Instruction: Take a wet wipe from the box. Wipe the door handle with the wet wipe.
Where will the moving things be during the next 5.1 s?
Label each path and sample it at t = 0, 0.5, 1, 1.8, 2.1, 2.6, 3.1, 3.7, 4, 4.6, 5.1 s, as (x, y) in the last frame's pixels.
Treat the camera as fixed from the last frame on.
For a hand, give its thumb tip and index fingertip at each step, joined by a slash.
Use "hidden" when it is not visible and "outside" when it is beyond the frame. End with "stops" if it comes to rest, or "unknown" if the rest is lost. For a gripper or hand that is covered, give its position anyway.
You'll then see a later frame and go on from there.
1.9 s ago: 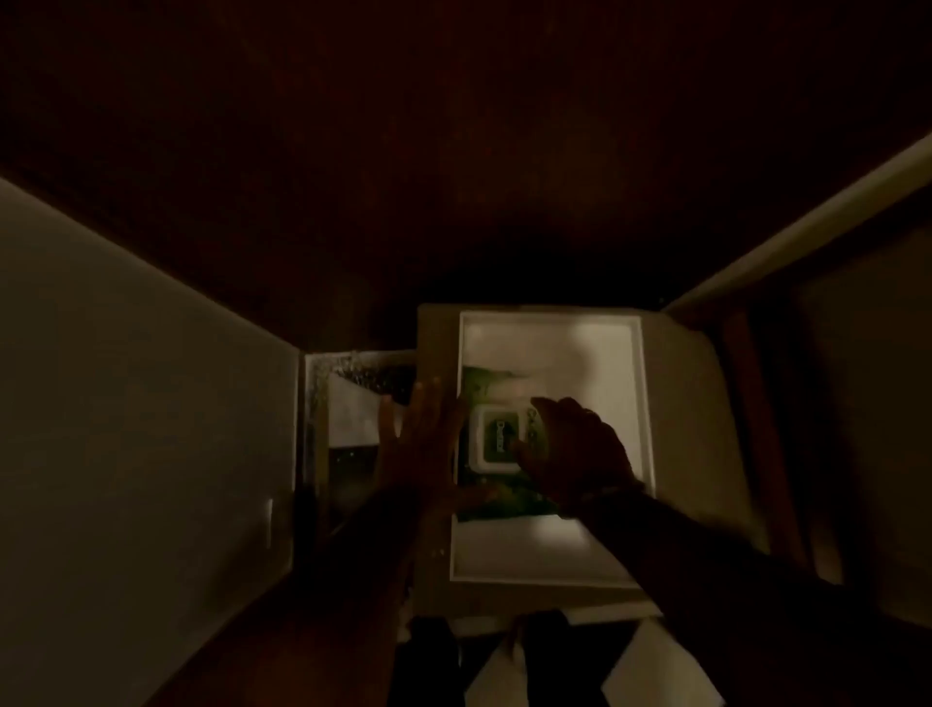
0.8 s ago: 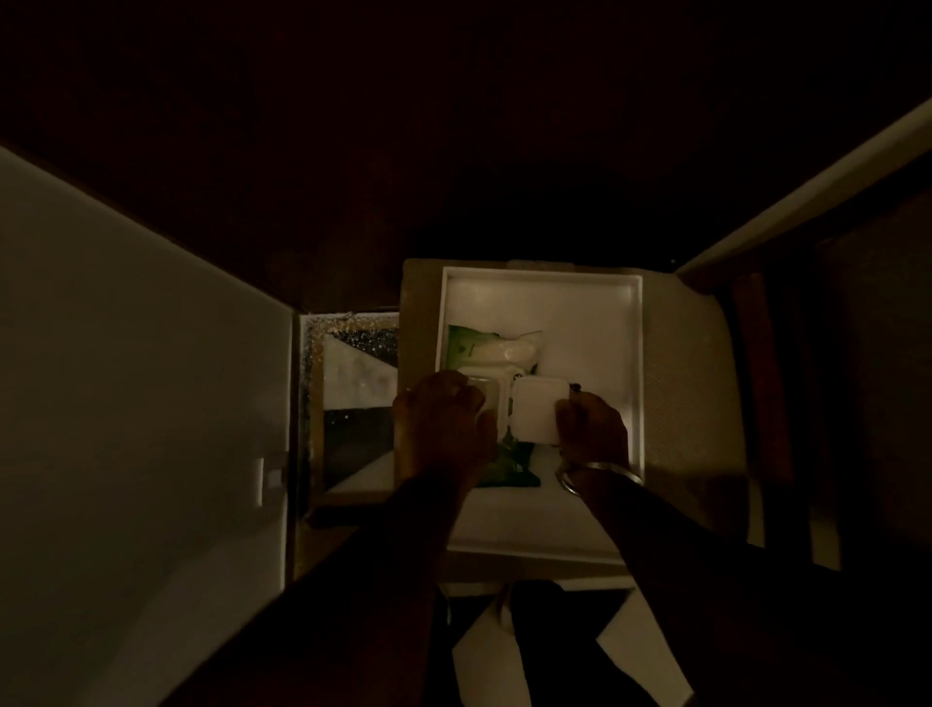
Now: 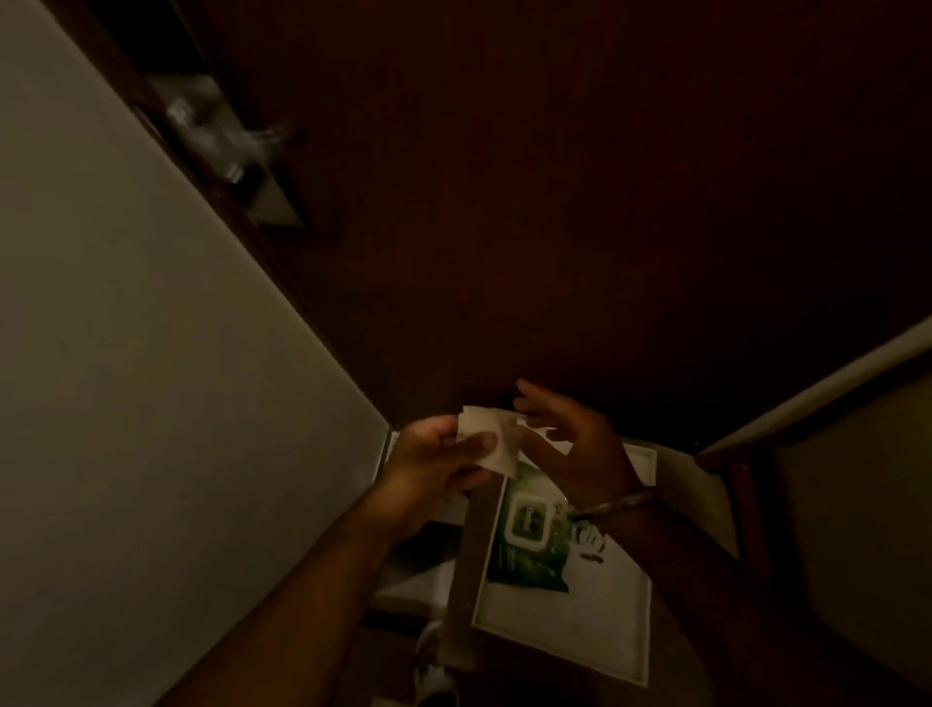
white wet wipe: (491, 439) (230, 140) (53, 18) (228, 171) (298, 156) (310, 138) (310, 128) (264, 144) (300, 133) (206, 156) (184, 112)
left hand: (489, 437)/(493, 422) (146, 26)/(242, 85) outside/(70, 39) (201, 148)/(195, 116) (273, 185)/(274, 156) (283, 190)/(283, 126) (302, 177)/(299, 122) (227, 207)/(229, 142) (287, 182)/(296, 129) (200, 174)/(185, 124) (166, 99)/(182, 93)
right hand: (509, 430)/(512, 385) (260, 118)/(243, 65) (102, 121)/(120, 120) outside outside outside outside outside outside outside outside

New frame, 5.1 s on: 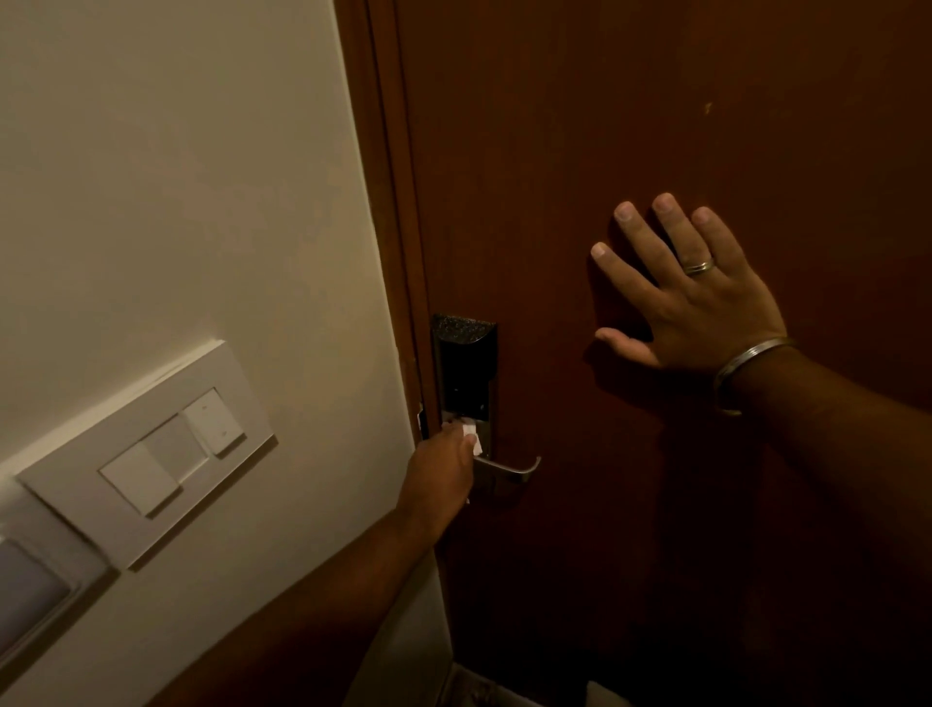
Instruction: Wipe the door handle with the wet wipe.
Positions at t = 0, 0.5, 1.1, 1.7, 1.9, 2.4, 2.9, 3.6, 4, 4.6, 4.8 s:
white wet wipe: (470, 442) (467, 445) (480, 454) (496, 451) (468, 452) (471, 446) (476, 467) (504, 457) (462, 440) (472, 453) (510, 470)
left hand: (467, 437)/(469, 427) (498, 487)/(501, 453) (472, 430)/(472, 436) (471, 493)/(495, 457) (454, 454)/(468, 427) (457, 493)/(475, 451) (458, 514)/(489, 469) (510, 503)/(522, 472) (439, 447)/(457, 424) (452, 456)/(476, 425) (506, 483)/(515, 454)

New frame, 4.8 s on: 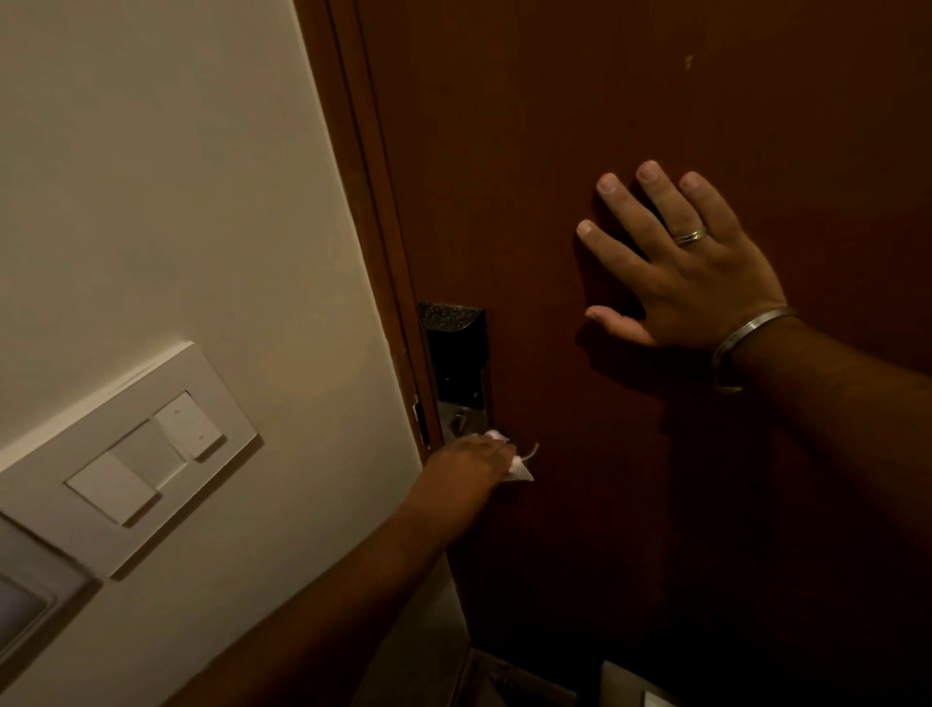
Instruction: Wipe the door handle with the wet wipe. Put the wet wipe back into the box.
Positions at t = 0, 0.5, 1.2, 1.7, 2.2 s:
white wet wipe: (508, 459) (460, 432) (611, 531) outside outside
left hand: (504, 472)/(513, 442) (447, 428)/(457, 418) (592, 516)/(605, 504) (785, 703)/outside outside
right hand: (586, 298)/(593, 201) (588, 301)/(593, 204) (711, 500)/(698, 471) outside outside

